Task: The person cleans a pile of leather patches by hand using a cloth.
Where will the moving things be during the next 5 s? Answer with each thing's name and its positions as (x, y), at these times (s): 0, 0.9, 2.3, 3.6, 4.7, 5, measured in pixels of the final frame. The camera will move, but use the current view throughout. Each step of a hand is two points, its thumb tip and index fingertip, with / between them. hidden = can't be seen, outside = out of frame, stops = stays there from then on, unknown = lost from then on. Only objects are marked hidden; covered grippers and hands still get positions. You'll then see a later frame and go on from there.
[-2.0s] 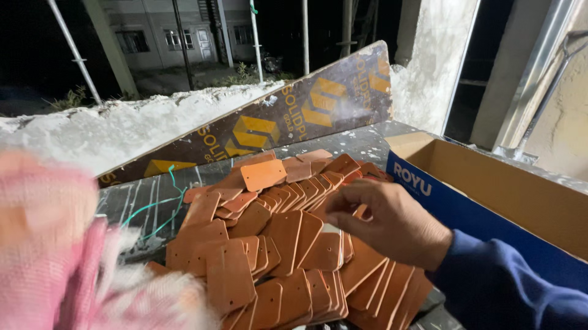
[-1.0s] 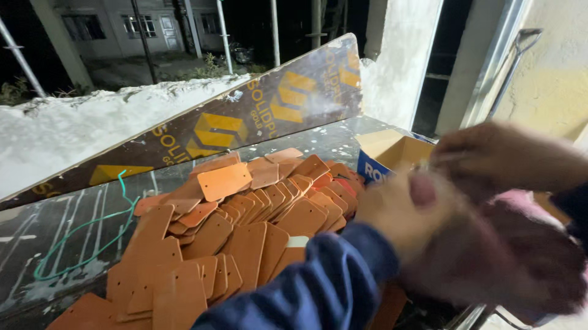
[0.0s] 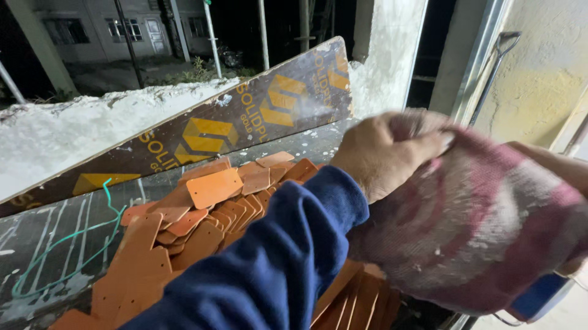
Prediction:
pink and white striped cloth: (469, 215) (438, 235) (470, 228) (436, 273) (442, 252) (448, 258)
left hand: (437, 149)/(427, 163) (456, 218)/(426, 188) (375, 207)/(370, 198) (409, 211)/(385, 183) (381, 196)/(385, 169) (410, 214)/(405, 188)
right hand: (476, 174)/(472, 171) (487, 197)/(478, 193) (462, 168)/(471, 148) (442, 251)/(433, 223) (433, 206)/(426, 192) (465, 260)/(469, 238)

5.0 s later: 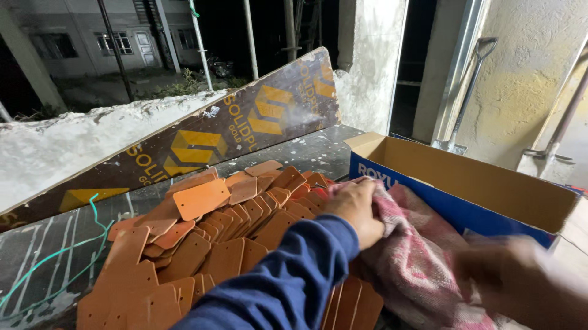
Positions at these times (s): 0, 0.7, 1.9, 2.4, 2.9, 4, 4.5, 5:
pink and white striped cloth: (418, 257) (417, 257) (408, 258) (402, 270) (407, 267) (403, 250) (389, 276) (395, 253)
blue ROYU cardboard box: (459, 192) (459, 192) (459, 192) (459, 192) (450, 183) (407, 202) stops
left hand: (381, 217)/(375, 192) (390, 257)/(399, 223) (370, 205)/(368, 210) (383, 226)/(383, 236) (359, 227)/(360, 227) (322, 200)/(328, 192) (318, 208)/(326, 203) outside/(347, 287)
right hand: (433, 258)/(435, 236) (462, 278)/(455, 269) (407, 292)/(395, 246) (361, 238)/(345, 220) (376, 224)/(369, 213) (369, 171)/(358, 176) (356, 240)/(327, 190) (352, 260)/(345, 241)

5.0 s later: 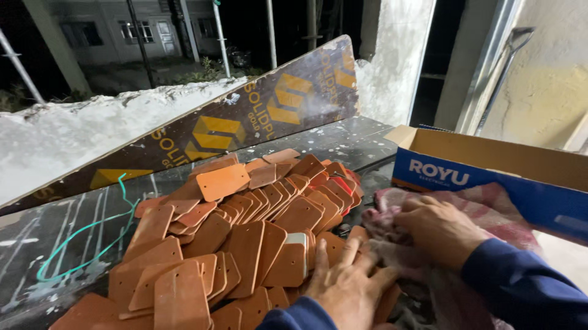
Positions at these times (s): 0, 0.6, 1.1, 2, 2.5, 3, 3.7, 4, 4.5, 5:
pink and white striped cloth: (450, 238) (471, 235) (474, 240) (478, 243) (474, 239) (470, 236) (468, 234) stops
tan leather patch: (333, 248) (333, 248) (333, 248) (333, 248) (333, 248) (333, 248) (333, 248) (333, 248) (335, 260) (328, 230)
left hand: (400, 323)/(396, 269) (396, 296)/(380, 248) (403, 297)/(388, 247) (401, 272)/(378, 262) (336, 212)/(330, 204) (365, 280)/(340, 223) (337, 212)/(321, 196) (302, 311)/(313, 251) (323, 323)/(306, 241) (319, 281)/(304, 210)
right hand: (401, 242)/(392, 224) (381, 238)/(374, 221) (382, 256)/(377, 226) (398, 248)/(391, 230) (381, 236)/(382, 216) (369, 244)/(366, 230) (369, 242)/(368, 229) (381, 269)/(371, 213) (365, 313)/(331, 243) (351, 270)/(322, 213)

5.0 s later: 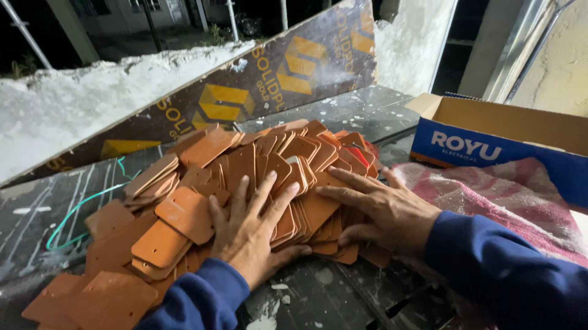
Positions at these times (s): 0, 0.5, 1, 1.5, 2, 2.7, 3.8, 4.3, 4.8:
pink and white striped cloth: (487, 206) (464, 238) (474, 238) (469, 242) (470, 236) (480, 233) (480, 227) (478, 222) (482, 217)
blue ROYU cardboard box: (505, 142) (505, 142) (504, 145) (502, 151) (515, 162) stops
tan leather patch: (322, 202) (329, 201) (329, 201) (329, 201) (329, 201) (329, 201) (329, 201) (329, 201) (335, 185)
left hand: (310, 252)/(297, 180) (341, 257)/(309, 179) (459, 311)/(450, 250) (457, 310)/(451, 256) (414, 267)/(403, 241) (348, 192)/(337, 186) (351, 202)/(342, 169) (338, 204)/(341, 167) (353, 179)/(342, 164)
right hand: (343, 243)/(316, 184) (427, 211)/(422, 194) (485, 148)/(490, 131) (440, 158)/(433, 140) (386, 227)/(382, 211) (374, 210)/(380, 196) (373, 201)/(381, 189) (376, 200)/(379, 185) (376, 199)/(378, 185)

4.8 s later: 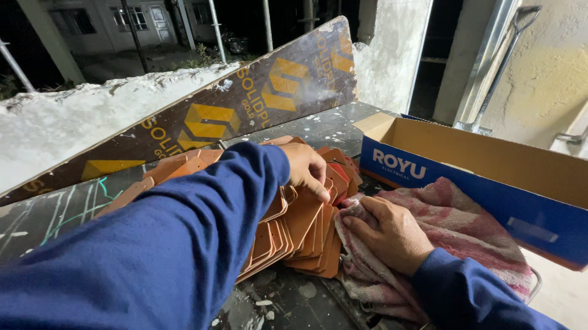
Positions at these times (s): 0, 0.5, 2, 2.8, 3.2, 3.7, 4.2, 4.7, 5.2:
pink and white striped cloth: (441, 238) (437, 239) (435, 263) (425, 256) (419, 252) (405, 259) (400, 250) (419, 247) (413, 247)
tan leather patch: (305, 211) (322, 187) (350, 209) (349, 210) (333, 216) (303, 235) (305, 228) (299, 230) (301, 241)
pile of brown leather patches: (211, 211) (211, 211) (211, 211) (198, 223) (186, 229) stops
left hand: (326, 201)/(317, 185) (345, 151)/(330, 150) (340, 218)/(328, 201) (311, 216)/(317, 201) (306, 194)/(312, 193) (290, 234)/(294, 234) (301, 228)/(295, 225) (300, 216)/(312, 216) (298, 224)/(320, 220)
right hand: (348, 221)/(350, 206) (347, 220)/(350, 208) (375, 224)/(378, 207) (378, 221)/(381, 213) (360, 225)/(362, 219) (355, 197)/(371, 199) (359, 182)/(362, 174) (321, 230)/(310, 214) (319, 240)/(305, 224)

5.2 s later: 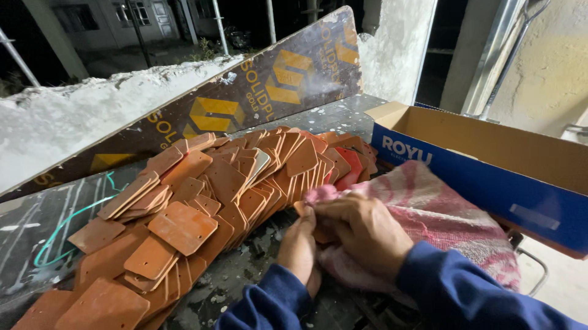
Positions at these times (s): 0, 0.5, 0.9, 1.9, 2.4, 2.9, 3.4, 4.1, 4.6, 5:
pink and white striped cloth: (423, 229) (422, 230) (427, 230) (427, 234) (415, 257) (399, 223) (395, 244) (463, 169) (427, 143) (406, 206)
tan leather patch: (314, 222) (315, 214) (316, 207) (317, 213) (286, 203) (267, 174) (304, 195) (294, 176) (380, 254) (341, 228)
left hand: (309, 209)/(330, 205) (311, 195)/(332, 184) (333, 229)/(308, 206) (334, 232)/(320, 210) (279, 204)/(287, 197) (256, 182)/(267, 174) (290, 203)/(294, 198) (281, 185)/(285, 177) (350, 236)/(364, 218) (314, 210)/(330, 203)
right hand: (330, 223)/(316, 208) (334, 222)/(320, 195) (342, 226)/(336, 202) (336, 220)/(330, 209) (364, 191)/(352, 179) (357, 244)/(345, 224) (393, 213)/(423, 167) (491, 68)/(475, 50) (475, 42)/(456, 33) (456, 169)/(443, 166)

